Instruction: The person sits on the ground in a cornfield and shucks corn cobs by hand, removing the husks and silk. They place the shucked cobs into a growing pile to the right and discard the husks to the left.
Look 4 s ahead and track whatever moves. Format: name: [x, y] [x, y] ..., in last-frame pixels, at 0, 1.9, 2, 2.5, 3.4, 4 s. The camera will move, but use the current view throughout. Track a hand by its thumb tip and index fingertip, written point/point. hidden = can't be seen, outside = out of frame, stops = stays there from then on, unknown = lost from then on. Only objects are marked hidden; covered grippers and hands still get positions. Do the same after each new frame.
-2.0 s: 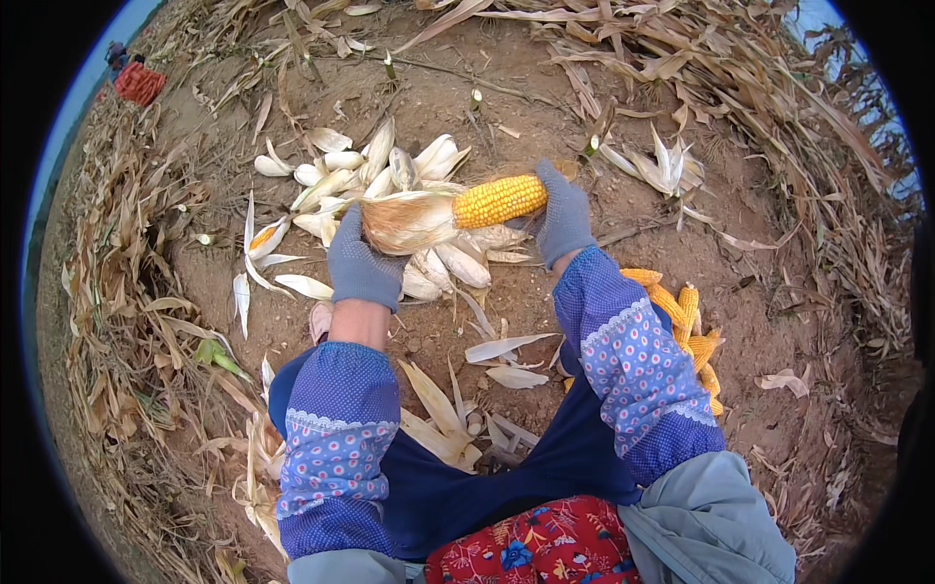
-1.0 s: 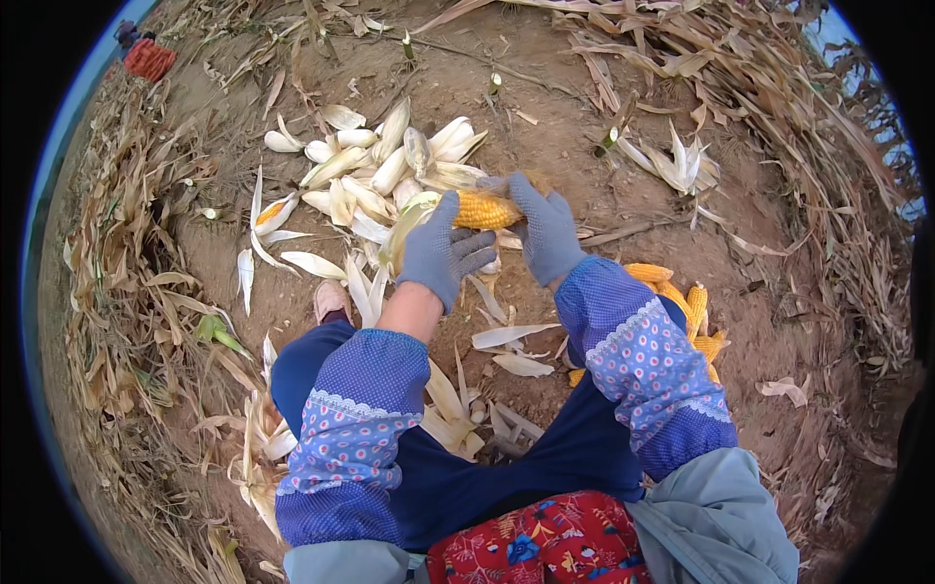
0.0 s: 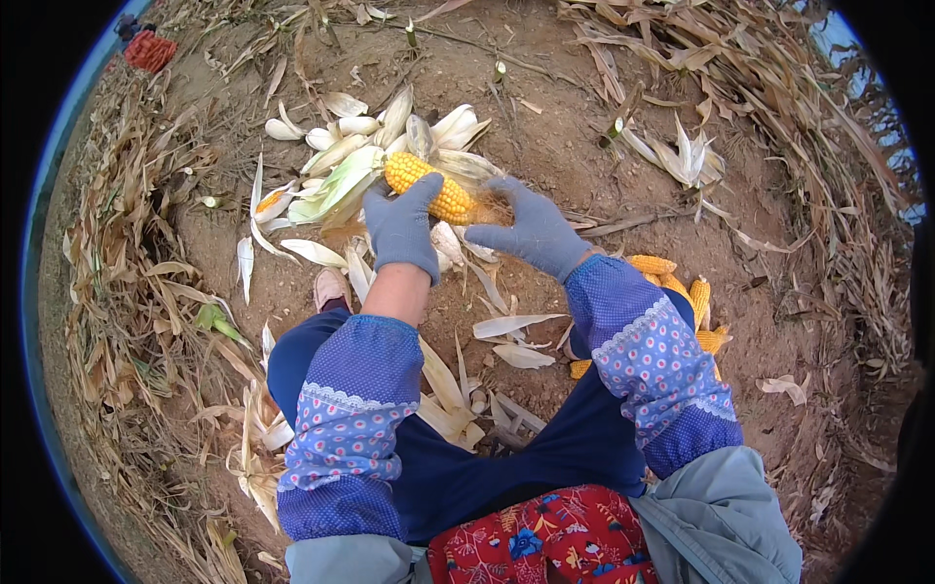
yellow corn cob: [431, 187] [481, 254] [483, 255] [505, 267] [481, 261] [453, 188]
pale green corn husk: [339, 185] [507, 157] [505, 164] [502, 171] [499, 165] hidden
left hand: [434, 176]/[399, 174] [506, 268]/[472, 231] [508, 268]/[475, 233] [533, 260]/[525, 240] [499, 235]/[461, 214] [443, 160]/[441, 160]
right hand: [474, 225]/[492, 195] [511, 167]/[489, 174] [513, 166]/[491, 173] [525, 148]/[503, 156] [514, 159]/[510, 181] [437, 347]/[439, 330]

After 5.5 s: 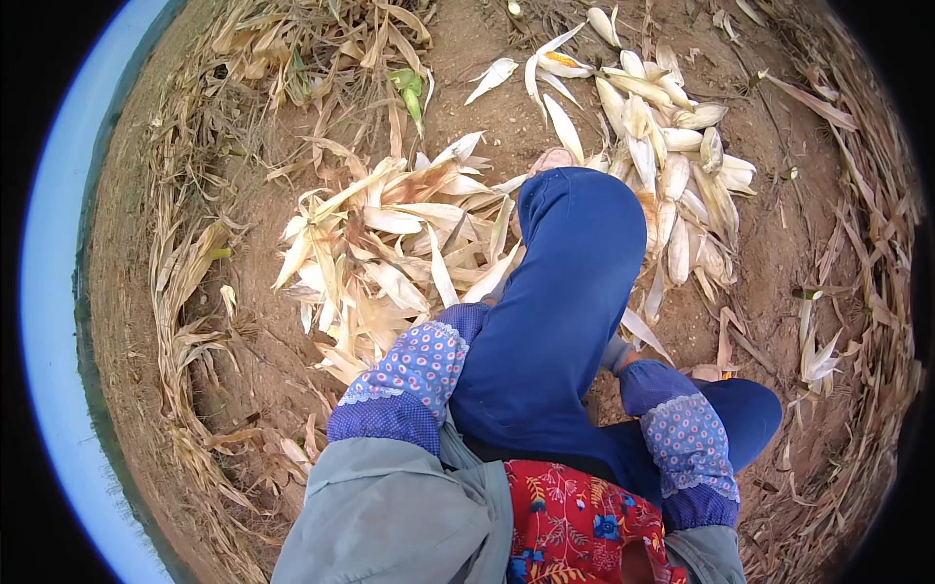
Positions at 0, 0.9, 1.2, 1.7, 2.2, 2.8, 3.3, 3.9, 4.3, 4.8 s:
reddish-brown corn silk bunch: [419, 184] [419, 184] [419, 184] [419, 184] [442, 181] [450, 212] [384, 133] [452, 203] [431, 178] [382, 149]
left hand: [512, 279]/[502, 279] [296, 291]/[275, 293] [400, 196]/[379, 194] [403, 204]/[400, 204] [438, 182]/[425, 175] [440, 208]/[434, 208] [372, 125]/[372, 122] [443, 205]/[435, 198] [425, 166]/[423, 168] [377, 139]/[385, 139]
right hand: [560, 332]/[557, 319] [744, 278]/[739, 291] [778, 316]/[771, 328] [745, 329]/[747, 336] [731, 328]/[736, 331] [724, 326]/[726, 329] [723, 325]/[728, 324] [715, 329]/[724, 330] [712, 326]/[721, 329] [719, 332]/[728, 333]

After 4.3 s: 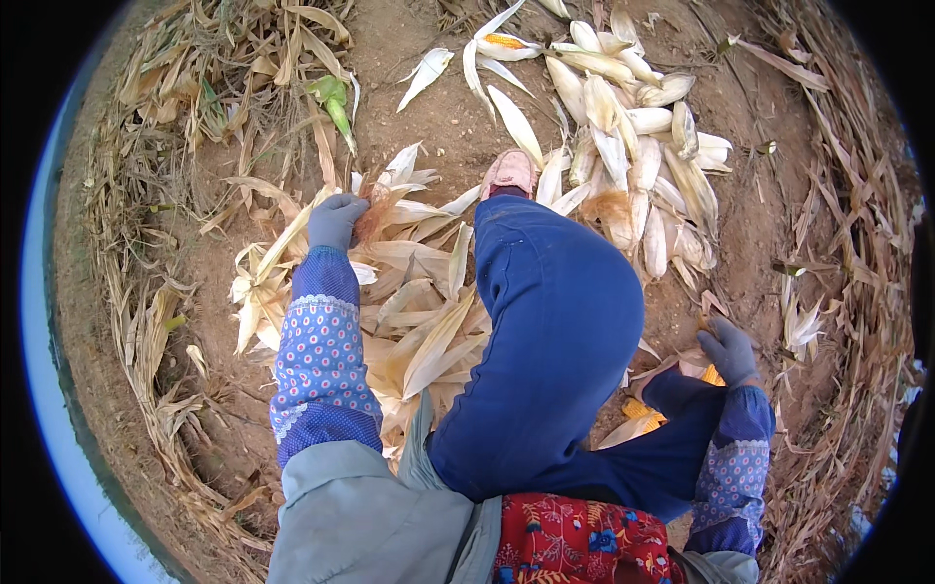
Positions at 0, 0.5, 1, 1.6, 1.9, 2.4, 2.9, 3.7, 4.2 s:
reddish-brown corn silk bunch: [373, 216] [308, 205] [274, 236] [334, 317] [316, 307] [343, 333] [335, 327] [305, 372] [290, 339]
left hand: [364, 201]/[361, 202] [300, 189]/[310, 186] [261, 233]/[268, 211] [318, 312]/[325, 305] [297, 314]/[305, 296] [326, 322]/[327, 314] [310, 323]/[315, 290] [333, 340]/[285, 309] [265, 330]/[267, 302]
right hand: [702, 335]/[710, 335] [709, 342]/[718, 339] [712, 333]/[720, 331] [711, 335]/[716, 329] [711, 338]/[716, 327] [713, 330]/[716, 326] [772, 234]/[760, 221] [366, 310]/[355, 291] [330, 300]/[348, 264]

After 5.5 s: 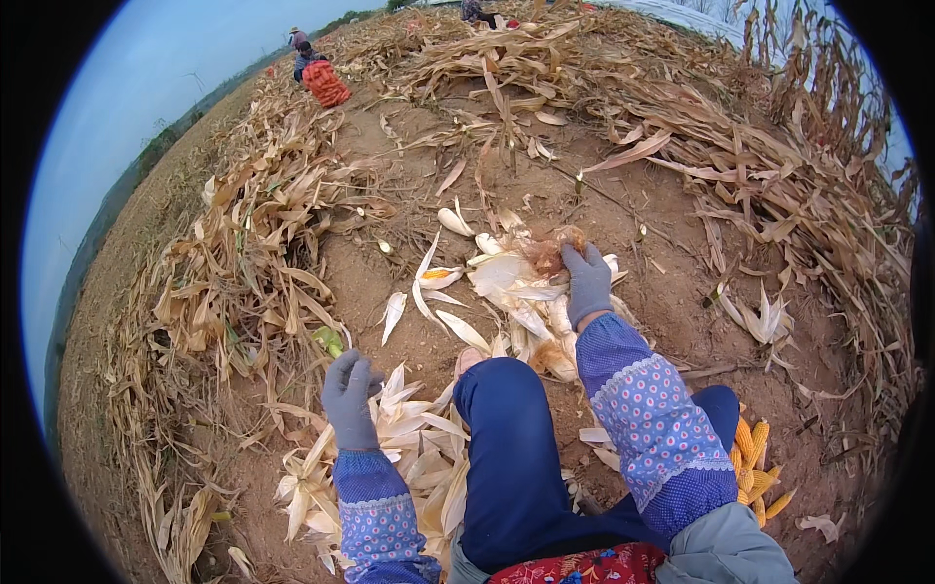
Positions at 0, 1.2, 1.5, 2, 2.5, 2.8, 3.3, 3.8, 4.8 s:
reddish-brown corn silk bunch: [555, 251] [633, 351] [678, 314] [706, 308] [707, 330] [700, 328] [675, 331] [649, 330] [612, 293]
golden corn silk tuft: hidden hidden hidden [554, 353] [554, 353] [557, 364] [622, 317] [673, 313] hidden
left hand: [361, 363]/[357, 353] [609, 370]/[602, 355] [590, 364]/[577, 353] [554, 424]/[548, 399] [542, 369]/[515, 354] [539, 381]/[536, 376] [594, 309]/[593, 308] [664, 353]/[641, 321] [615, 300]/[607, 287]
right hand: [567, 246]/[564, 242] [652, 331]/[646, 326] [685, 308]/[681, 303] [714, 298]/[709, 295] [712, 323]/[707, 320] [706, 322]/[703, 322] [677, 327]/[668, 333] [676, 310]/[642, 313] [661, 320]/[661, 315]

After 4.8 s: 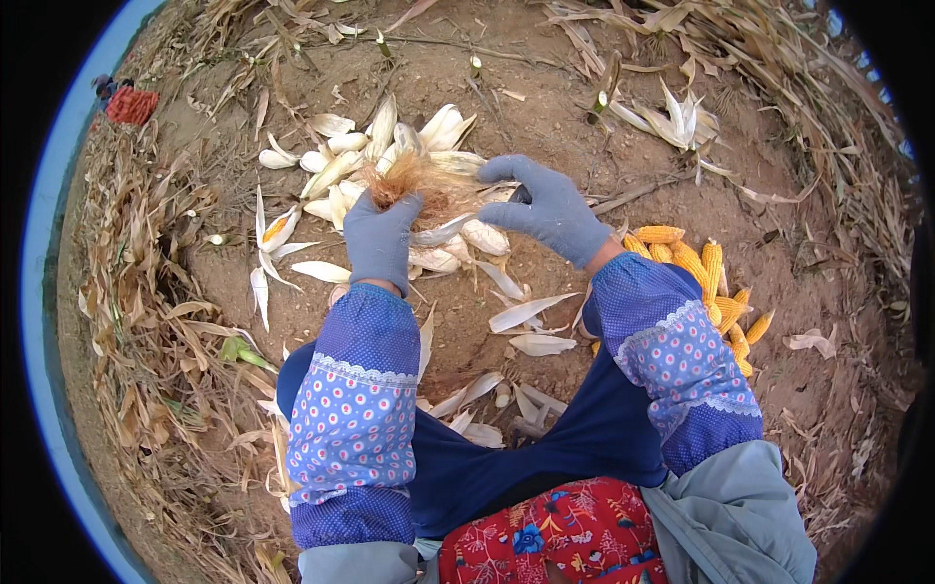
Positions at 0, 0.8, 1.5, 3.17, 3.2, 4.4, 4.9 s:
reddish-brown corn silk bunch: [412, 185] [328, 182] [389, 187] [439, 195] [437, 194] [431, 207] [446, 209]
thin dry husk strip: hidden hidden hidden [465, 171] [462, 170] [543, 118] hidden
left hand: [417, 194]/[406, 178] [333, 178]/[319, 165] [376, 180]/[378, 160] [452, 213]/[442, 208] [449, 213]/[438, 207] [428, 228]/[418, 215] [437, 234]/[431, 209]
right hand: [491, 200]/[493, 187] [518, 219]/[516, 212] [462, 285]/[455, 255] [528, 150]/[532, 146] [536, 143]/[539, 141] [590, 110]/[593, 108] [473, 184]/[471, 189]

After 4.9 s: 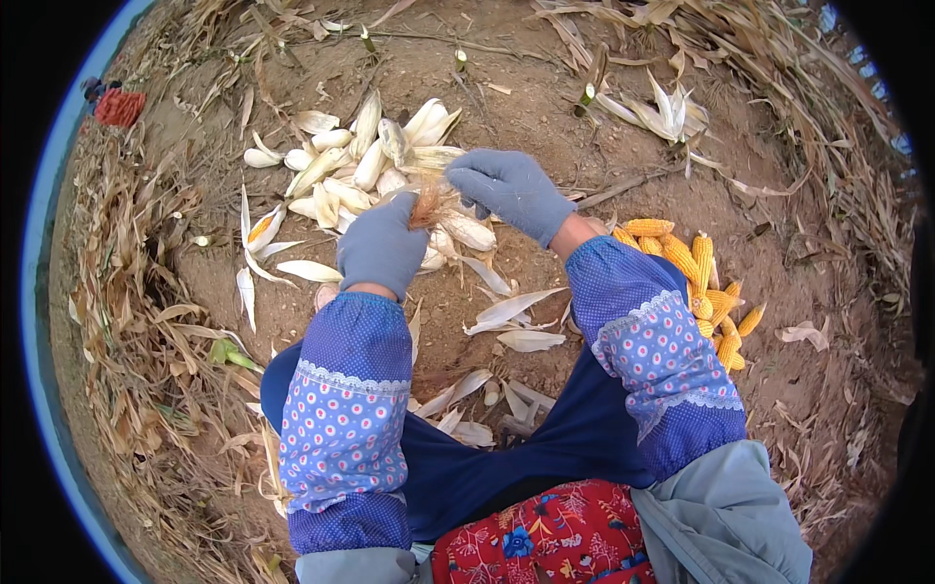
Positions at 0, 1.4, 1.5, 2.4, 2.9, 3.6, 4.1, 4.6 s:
reddish-brown corn silk bunch: [428, 204] [421, 203] [414, 203] [426, 194] [385, 184] [423, 191] [385, 203] [425, 210]
pale pointed husk leaf: hidden [503, 128] [534, 113] [493, 141] [489, 146] hidden hidden hidden
left hand: [419, 230]/[413, 205] [420, 219]/[404, 214] [413, 218]/[400, 215] [432, 210]/[423, 206] [400, 198]/[395, 194] [427, 209]/[414, 202] [386, 181]/[392, 184] [442, 208]/[444, 207]
right hand: [455, 178]/[453, 183] [472, 169]/[476, 166] [496, 148]/[500, 146] [457, 186]/[460, 186] [459, 185]/[455, 185] [455, 193]/[460, 189] [477, 180]/[478, 185] [452, 186]/[449, 190]

